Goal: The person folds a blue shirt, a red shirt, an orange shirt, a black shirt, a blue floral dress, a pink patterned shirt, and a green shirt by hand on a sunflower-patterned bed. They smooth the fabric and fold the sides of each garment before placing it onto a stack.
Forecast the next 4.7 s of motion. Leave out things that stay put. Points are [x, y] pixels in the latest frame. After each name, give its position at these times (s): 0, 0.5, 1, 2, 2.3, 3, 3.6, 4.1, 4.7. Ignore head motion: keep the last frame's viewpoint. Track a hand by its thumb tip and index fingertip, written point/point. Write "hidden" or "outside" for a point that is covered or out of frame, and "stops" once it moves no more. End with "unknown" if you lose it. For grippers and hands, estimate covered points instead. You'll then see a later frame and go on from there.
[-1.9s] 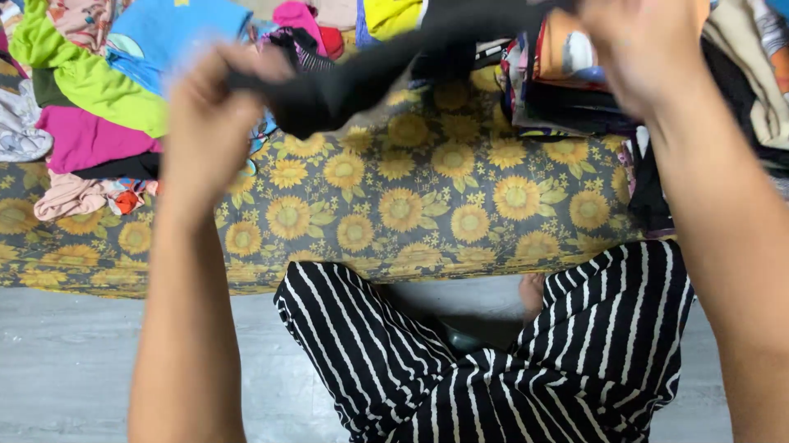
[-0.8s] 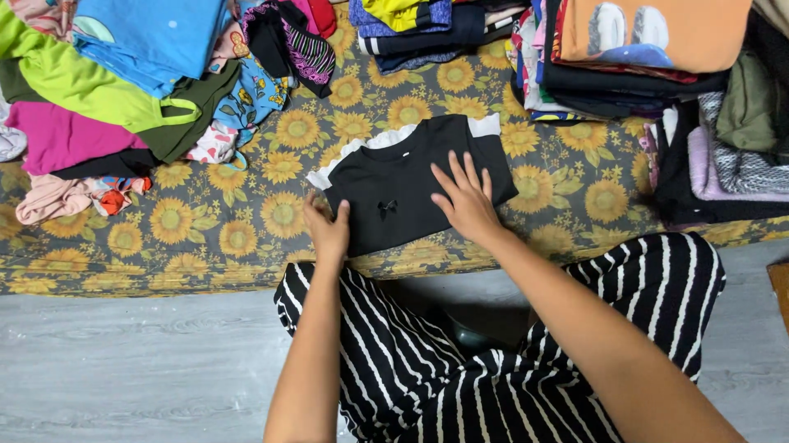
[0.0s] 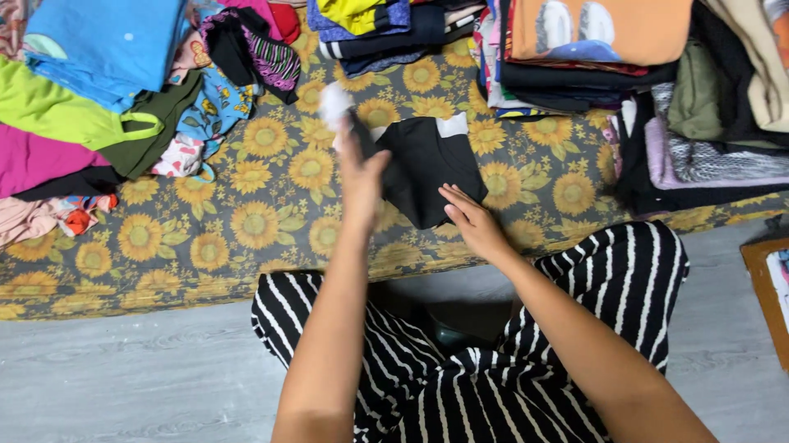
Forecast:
black shirt with white lace hem: [413, 166] [433, 157] [432, 166] hidden outside outside [623, 23] stops
blue floral dress: [217, 108] [217, 108] [217, 108] [217, 108] [217, 108] [217, 108] [217, 108] [217, 108] [211, 127]
left hand: [385, 157]/[343, 119] [438, 216]/[429, 178] [412, 210]/[387, 186] [424, 203]/[411, 134] [426, 219]/[410, 177] [409, 219]/[398, 186] [303, 192]/[297, 175] [284, 199]/[276, 187] [225, 200]/[204, 197]
right hand: [445, 210]/[440, 189] [470, 177]/[495, 157] [472, 196]/[489, 184] outside outside outside outside [277, 144]/[274, 119] [215, 178]/[206, 168]

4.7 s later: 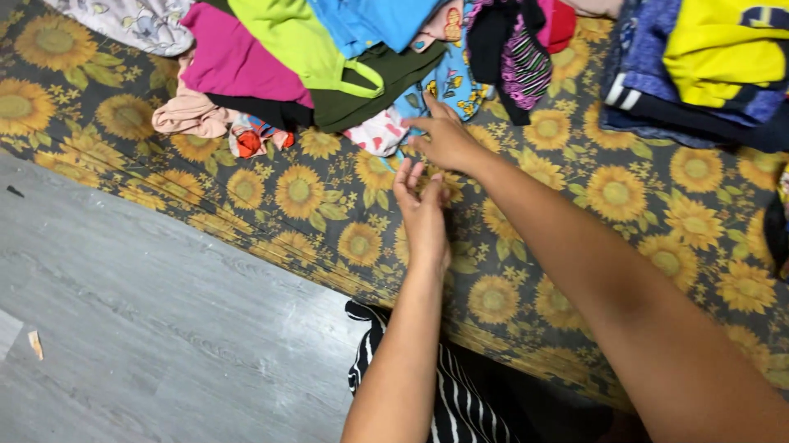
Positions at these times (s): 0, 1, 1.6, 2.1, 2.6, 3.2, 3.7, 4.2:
blue floral dress: [446, 89] hidden outside [663, 328] [699, 352] [755, 371] [656, 235] [778, 250]
left hand: [434, 177]/[407, 160] [445, 181]/[400, 156] [584, 279]/[560, 214] [544, 232]/[562, 220] [734, 274]/[756, 154] outside outside [471, 101]/[467, 70]

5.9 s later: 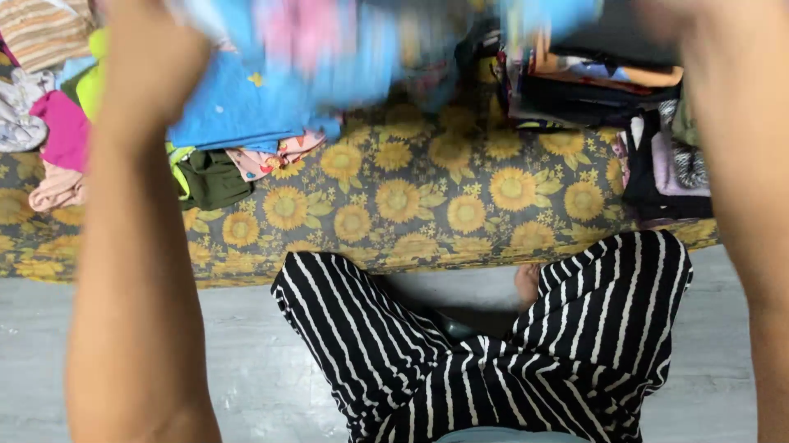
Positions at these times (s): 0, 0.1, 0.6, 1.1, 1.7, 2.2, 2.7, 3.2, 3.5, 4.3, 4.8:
blue floral dress: [357, 49] [409, 121] [425, 177] [419, 146] [418, 151] [414, 144] [442, 121] [452, 124] [446, 128] [446, 185] [442, 190]
left hand: [204, 31]/[199, 18] [284, 133]/[278, 101] [379, 289]/[388, 276] [354, 168]/[355, 169] [361, 210]/[329, 187] [354, 182]/[317, 158] [508, 187]/[515, 135] [461, 211]/[467, 163] [421, 210]/[450, 177] [407, 188]/[416, 191] [412, 174]/[394, 174]
right hand: [533, 56]/[504, 29] [530, 95]/[503, 70] [514, 247]/[502, 238] [486, 145]/[497, 123] [469, 171]/[474, 144] [441, 185]/[441, 162] [528, 159]/[512, 158] [515, 179]/[514, 162] [528, 213]/[511, 177] [488, 157]/[486, 155] [446, 169]/[458, 142]

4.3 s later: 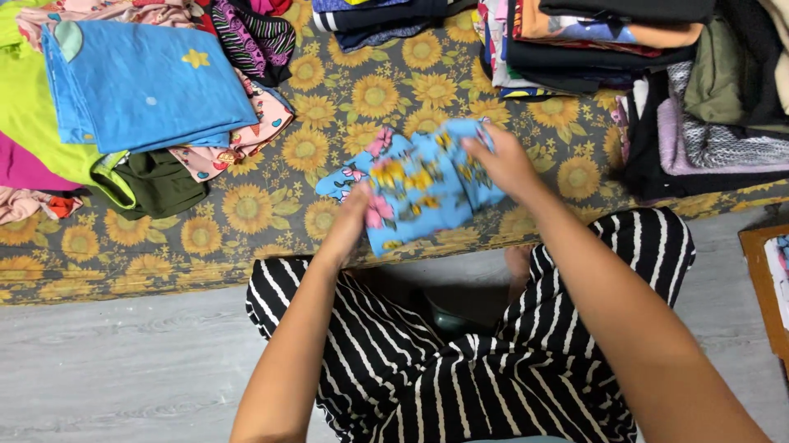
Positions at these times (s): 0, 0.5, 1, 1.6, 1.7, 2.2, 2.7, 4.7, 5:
blue floral dress: [419, 182] [414, 187] [416, 180] [424, 207] [427, 205] [398, 157] [417, 101] hidden outside
left hand: [374, 190]/[387, 189] [380, 171]/[360, 172] [386, 189]/[332, 181] [389, 215]/[394, 205] [390, 217]/[400, 204] [353, 169]/[379, 155] [374, 149]/[386, 142] [286, 160]/[279, 154] [219, 197]/[204, 201]
right hand: [464, 147]/[462, 144] [417, 164]/[429, 132] [424, 171]/[469, 126] [448, 181]/[441, 179] [456, 176]/[442, 172] [502, 137]/[449, 149] [441, 86]/[420, 84] unknown

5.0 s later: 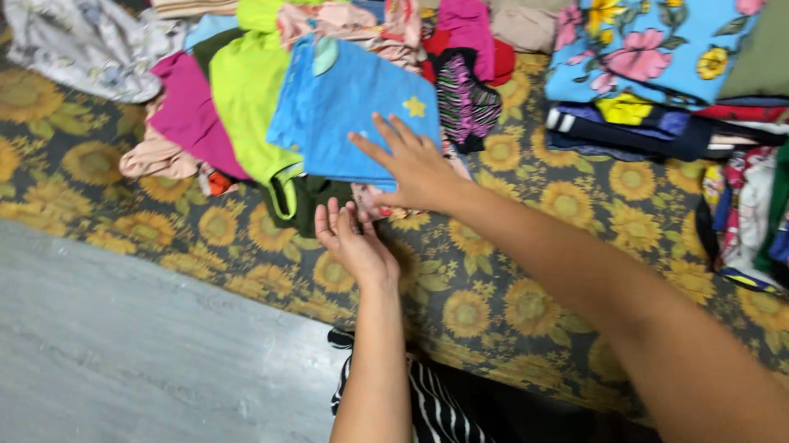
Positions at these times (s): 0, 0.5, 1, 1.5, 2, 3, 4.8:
folded blue cloth with yellow star: [357, 113] [414, 44] [450, 76] stops
pink cartoon-patterned shirt: [376, 197] [376, 197] [390, 138] [381, 113] [597, 182] outside [767, 209]
left hand: [342, 211]/[323, 205] [338, 209]/[323, 202] [342, 208]/[330, 196] [420, 199]/[376, 155] [481, 216]/[469, 184] outside outside
right hand: [374, 194]/[356, 130] [472, 57]/[476, 24] [380, 207]/[372, 160] [409, 159]/[401, 150] outside outside unknown

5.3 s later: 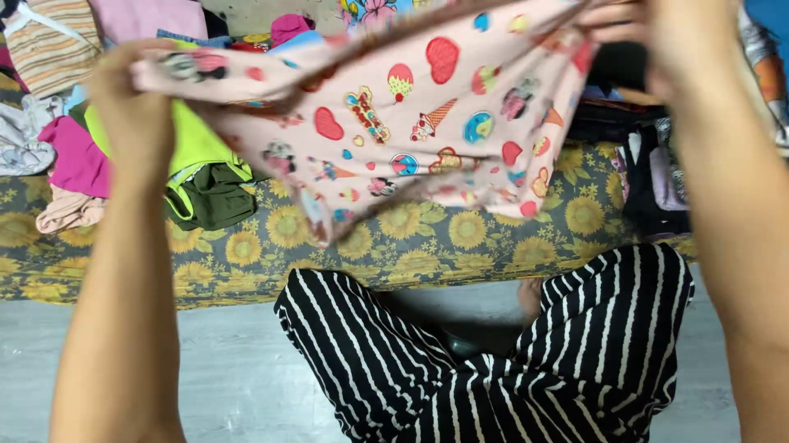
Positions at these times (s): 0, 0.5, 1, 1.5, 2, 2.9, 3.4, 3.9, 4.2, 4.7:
pink cartoon-patterned shirt: [401, 117] [316, 38] [397, 198] [393, 185] [395, 179] [405, 196] [408, 195] [414, 203] [417, 205] [395, 208]
right hand: outside [609, 0]/[602, 10] [538, 226]/[529, 227] [508, 180]/[514, 169] [509, 202]/[519, 175] [471, 139]/[464, 139] [499, 153]/[493, 144] [515, 183]/[521, 182] [502, 176]/[523, 163] [436, 184]/[434, 165]

